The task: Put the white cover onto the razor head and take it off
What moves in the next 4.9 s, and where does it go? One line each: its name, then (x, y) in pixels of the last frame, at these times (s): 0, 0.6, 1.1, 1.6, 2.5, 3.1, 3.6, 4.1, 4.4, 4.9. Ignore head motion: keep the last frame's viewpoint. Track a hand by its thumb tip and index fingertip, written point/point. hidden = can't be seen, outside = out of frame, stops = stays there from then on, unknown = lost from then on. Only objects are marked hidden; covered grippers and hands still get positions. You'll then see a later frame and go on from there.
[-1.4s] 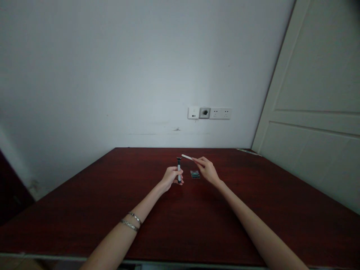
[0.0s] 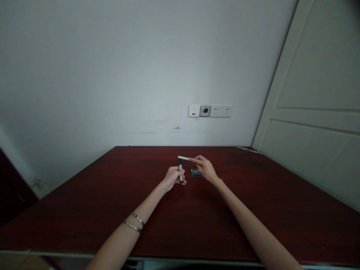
white toothbrush: (192, 160) (193, 158) (196, 158) (196, 157) (195, 157) (196, 156) (196, 157) (199, 157) (198, 157) (195, 159)
left hand: (186, 170)/(184, 173) (186, 170)/(184, 172) (185, 170)/(184, 173) (186, 170)/(184, 173) (185, 170)/(183, 173) (185, 168)/(183, 171) (185, 169)/(184, 173) (183, 166)/(182, 168) (184, 167)/(182, 164) (182, 166)/(184, 166)
right hand: (196, 163)/(189, 157) (196, 162)/(189, 157) (199, 162)/(192, 157) (199, 161)/(192, 156) (198, 160)/(191, 155) (199, 160)/(192, 155) (199, 160)/(192, 155) (202, 160)/(196, 155) (200, 160)/(196, 155) (197, 162)/(193, 157)

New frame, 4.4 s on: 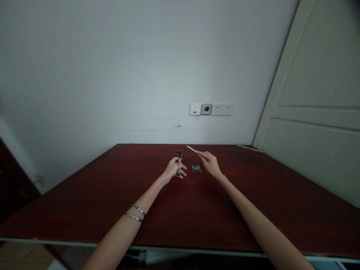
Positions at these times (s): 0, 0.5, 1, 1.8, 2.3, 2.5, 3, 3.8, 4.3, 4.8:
grey and black razor handle: (179, 164) (180, 164) (183, 163) (181, 163) (183, 163) (184, 164) (184, 166) stops
white toothbrush: (199, 153) (196, 155) (197, 153) (194, 169) (191, 171) (193, 163) (191, 172) (192, 173) (195, 169) (191, 176)
left hand: (184, 163)/(183, 160) (183, 162)/(185, 162) (187, 164)/(186, 162) (186, 162)/(181, 161) (188, 162)/(183, 161) (189, 163)/(183, 162) (189, 165)/(184, 163) (191, 167)/(185, 165) stops
right hand: (200, 156)/(196, 151) (198, 158)/(193, 154) (198, 155)/(194, 151) (191, 160)/(191, 168) (188, 162)/(189, 171) (191, 161)/(190, 169) (191, 163)/(190, 171) (192, 163)/(191, 172) (193, 162)/(192, 170) (190, 165)/(189, 173)

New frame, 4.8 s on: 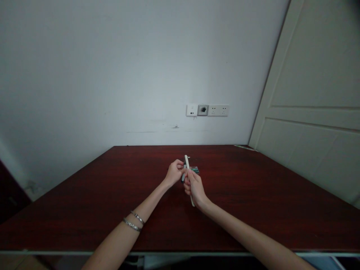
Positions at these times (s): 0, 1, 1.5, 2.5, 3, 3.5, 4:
grey and black razor handle: (184, 168) (183, 170) (183, 169) (183, 167) (179, 162) (179, 161) (179, 159)
white toothbrush: (189, 178) (193, 161) stops
left hand: (190, 169)/(184, 167) (187, 164)/(187, 165) (187, 165)/(187, 165) (187, 166)/(185, 164) (183, 162)/(180, 163) stops
right hand: (188, 166)/(188, 174) (193, 161)/(188, 154) (194, 162)/(187, 156) (195, 160)/(189, 154) (196, 159)/(190, 153) (194, 163)/(187, 156) (194, 162)/(187, 156)

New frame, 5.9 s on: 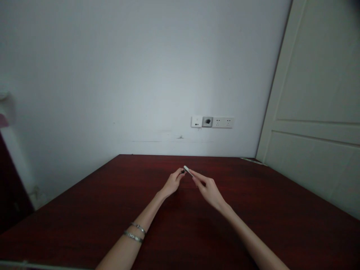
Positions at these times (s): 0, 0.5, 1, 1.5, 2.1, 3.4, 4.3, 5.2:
white toothbrush: (195, 177) (198, 170) (199, 171) (198, 171) (200, 170) (194, 185) (201, 179) (200, 171)
right hand: (195, 178)/(190, 169) (196, 173)/(191, 164) (199, 172)/(192, 166) (197, 172)/(192, 165) (197, 168)/(194, 171) (190, 178)/(190, 186) (196, 185)/(193, 173) (200, 170)/(196, 163)

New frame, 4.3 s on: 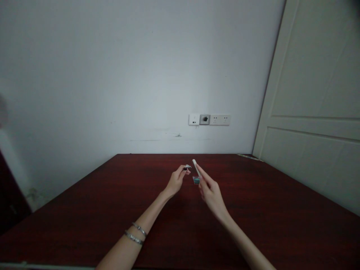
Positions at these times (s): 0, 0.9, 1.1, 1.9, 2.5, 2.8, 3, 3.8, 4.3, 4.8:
white toothbrush: (200, 176) (198, 168) (200, 169) (201, 184) (198, 193) stops
razor blade cartridge: (197, 182) (197, 182) (197, 182) (197, 182) (197, 182) (197, 182) (197, 182) (197, 181) (197, 182) (195, 172)
right hand: (194, 182)/(191, 170) (199, 167)/(194, 160) (201, 167)/(195, 160) (200, 184)/(198, 184) (198, 192)/(193, 191) (197, 192)/(193, 191) (196, 187)/(192, 184) (198, 179)/(197, 180) (198, 179)/(197, 180) (197, 171)/(196, 172)

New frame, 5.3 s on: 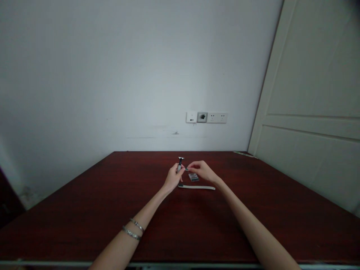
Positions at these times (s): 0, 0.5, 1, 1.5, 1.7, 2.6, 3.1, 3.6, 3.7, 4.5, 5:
grey and black razor handle: (179, 167) (176, 165) (177, 165) (177, 166) (178, 167) (187, 171) stops
razor blade cartridge: (188, 170) (186, 167) (186, 166) (188, 164) (188, 165) (187, 161) stops
left hand: (185, 169)/(183, 169) (183, 166)/(181, 168) (184, 165)/(181, 167) (178, 162)/(181, 164) (179, 163)/(181, 164) (191, 176)/(187, 174) stops
right hand: (188, 169)/(187, 170) (190, 168)/(187, 166) (190, 168)/(186, 167) (191, 163)/(188, 164) (191, 163)/(189, 165) (191, 160)/(188, 162) (190, 160)/(188, 163) stops

